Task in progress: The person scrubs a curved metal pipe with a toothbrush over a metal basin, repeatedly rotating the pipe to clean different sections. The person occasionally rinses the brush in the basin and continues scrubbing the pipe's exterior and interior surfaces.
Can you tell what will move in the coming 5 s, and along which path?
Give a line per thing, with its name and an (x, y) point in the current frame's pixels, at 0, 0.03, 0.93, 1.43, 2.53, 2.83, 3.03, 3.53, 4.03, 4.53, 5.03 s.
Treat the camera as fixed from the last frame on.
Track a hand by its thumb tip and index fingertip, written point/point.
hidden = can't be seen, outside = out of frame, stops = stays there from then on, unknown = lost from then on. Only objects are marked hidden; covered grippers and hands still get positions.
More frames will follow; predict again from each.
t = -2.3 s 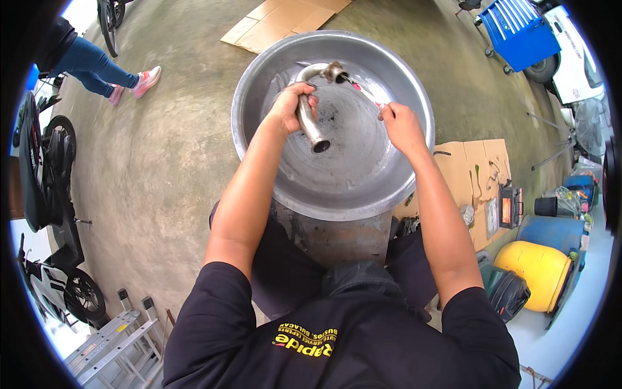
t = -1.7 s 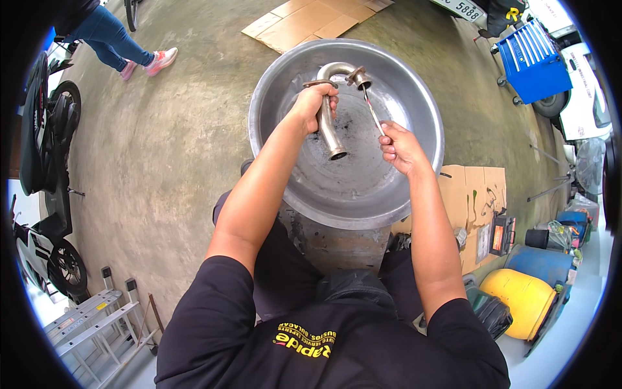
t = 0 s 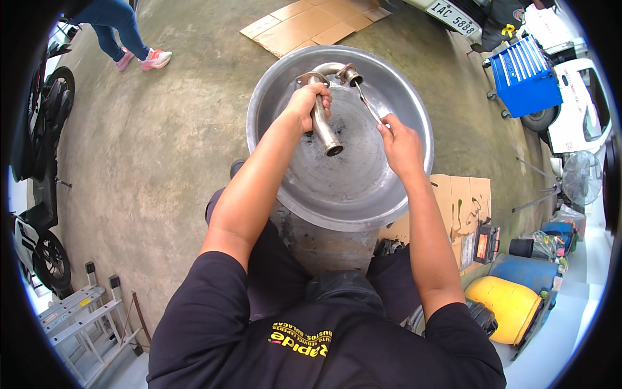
white and pink toothbrush: (369, 105) (370, 105) (365, 108) (374, 106) (376, 109) (365, 119) (375, 109) (363, 111) (370, 114) (358, 114) (376, 105)
right hand: (382, 123)/(386, 126) (382, 121)/(386, 124) (374, 125)/(376, 125) (385, 124)/(391, 123) (393, 124)/(391, 125) (375, 131)/(365, 137) (388, 124)/(378, 131) (373, 129)/(362, 134) (381, 130)/(373, 134) (366, 130)/(358, 134) (390, 121)/(392, 127)

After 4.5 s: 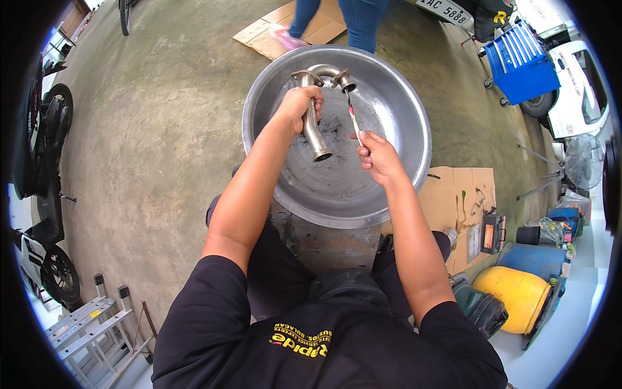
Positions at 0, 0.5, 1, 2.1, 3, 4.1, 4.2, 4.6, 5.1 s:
white and pink toothbrush: (354, 118) (371, 108) (362, 118) (365, 105) (372, 99) (373, 116) (370, 113) (373, 107) (372, 120)
left hand: (320, 96)/(319, 98) (321, 97)/(320, 100) (319, 93)/(318, 98) (321, 96)/(319, 98) (324, 98)/(319, 97) (330, 106)/(325, 104) stops
right hand: (363, 133)/(354, 137) (386, 122)/(389, 128) (369, 133)/(366, 136) (370, 114)/(374, 115) (383, 105)/(374, 110) (379, 115)/(370, 124) (377, 114)/(369, 125) (377, 114)/(381, 119) (376, 120)/(374, 129)

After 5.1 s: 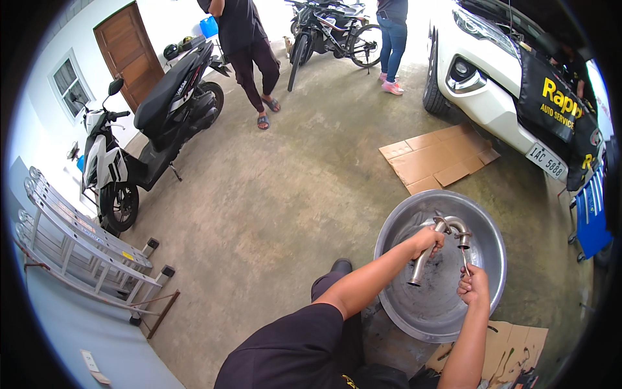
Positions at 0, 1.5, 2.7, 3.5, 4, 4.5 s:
left hand: (443, 242)/(441, 236) (439, 246)/(437, 239) (437, 251)/(437, 246) (438, 248)/(436, 242) (438, 248)/(436, 242) (433, 246)/(431, 244)
right hand: (469, 263)/(465, 270) (465, 266)/(460, 273) (465, 272)/(458, 278) (466, 267)/(457, 275) (464, 273)/(458, 279) (459, 278)/(451, 285)

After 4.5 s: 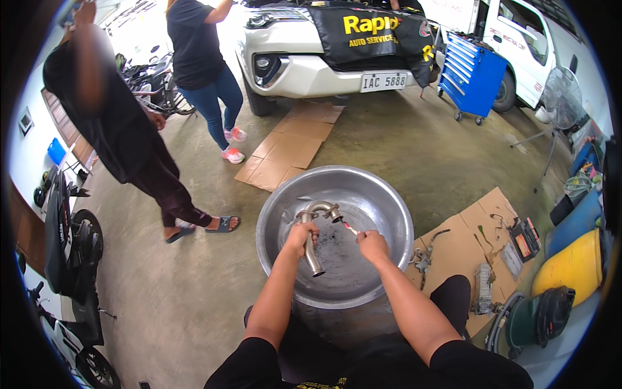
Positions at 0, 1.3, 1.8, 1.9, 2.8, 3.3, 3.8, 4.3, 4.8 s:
curved metal pipe: (307, 232) (311, 222) (319, 221) (319, 222) (315, 221) (306, 218) (309, 214) (315, 219) (314, 220)
white and pink toothbrush: (351, 229) (358, 239) (362, 241) (363, 240) (359, 244) (357, 227) (361, 223) (352, 222) (359, 233)
left hand: (316, 228)/(313, 227) (318, 230)/(314, 219) (321, 231)/(316, 215) (322, 231)/(317, 216) (319, 230)/(311, 215) (313, 223)/(304, 214) (315, 220)/(307, 206) (320, 225)/(314, 213) (321, 226)/(314, 212)
right hand: (360, 233)/(360, 242) (369, 243)/(369, 254) (376, 245)/(379, 250) (376, 244)/(378, 249) (371, 242)/(374, 247) (367, 236)/(369, 248) (372, 230)/(369, 242) (363, 226)/(362, 239) (369, 233)/(369, 243)

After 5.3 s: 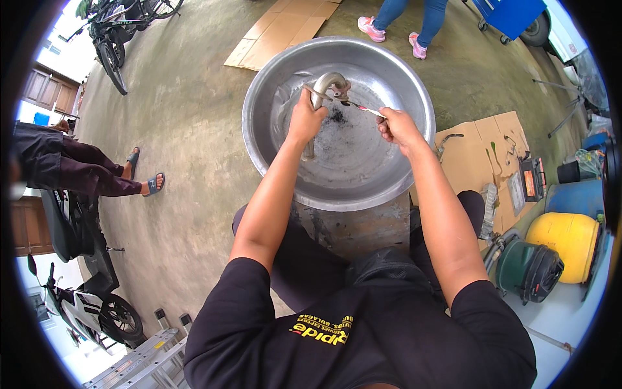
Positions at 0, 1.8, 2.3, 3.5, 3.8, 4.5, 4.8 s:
curved metal pipe: (316, 102) (274, 100) (274, 94) (278, 94) (294, 99) (309, 100) (312, 102)
white and pink toothbrush: (366, 109) (348, 134) (339, 127) (348, 129) (354, 135) (368, 142) (366, 144)
left hand: (322, 107)/(314, 93) (277, 88)/(272, 91) (277, 83)/(272, 85) (287, 84)/(281, 87) (298, 85)/(294, 89) (311, 87)/(311, 90) (314, 91)/(314, 93)
right hand: (382, 111)/(377, 124) (360, 139)/(356, 133) (346, 131)/(350, 139) (357, 138)/(365, 142) (357, 140)/(364, 144) (369, 147)/(376, 151) (363, 144)/(369, 148)

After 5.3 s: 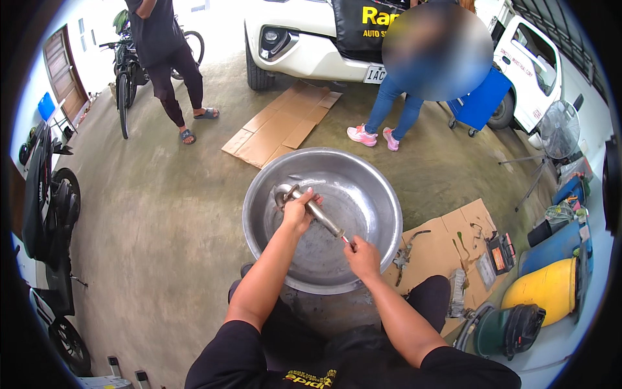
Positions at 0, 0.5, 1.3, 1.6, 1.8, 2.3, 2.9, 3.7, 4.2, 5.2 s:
curved metal pipe: (304, 199) (304, 192) (302, 189) (309, 193) (309, 194) (306, 195) (302, 193) (288, 189) (292, 189) (297, 192)
white and pink toothbrush: (346, 241) (345, 232) (345, 231) (344, 235) (343, 239) (344, 235) (335, 228) (335, 233) stops
left hand: (310, 190)/(312, 193) (301, 190)/(309, 184) (312, 185)/(307, 188) (318, 187)/(313, 189) (317, 185)/(313, 188) (305, 178)/(297, 182) (302, 180)/(294, 182) (295, 183)/(290, 186) (299, 183)/(295, 185) (304, 190)/(299, 188)
right hand: (348, 245)/(353, 248) (346, 235)/(351, 241) (347, 234)/(350, 240) (346, 240)/(348, 249) (346, 243)/(348, 252) (349, 241)/(351, 248) (336, 231)/(335, 240) (341, 238)/(345, 245) (345, 238)/(349, 245) (334, 231)/(339, 239)

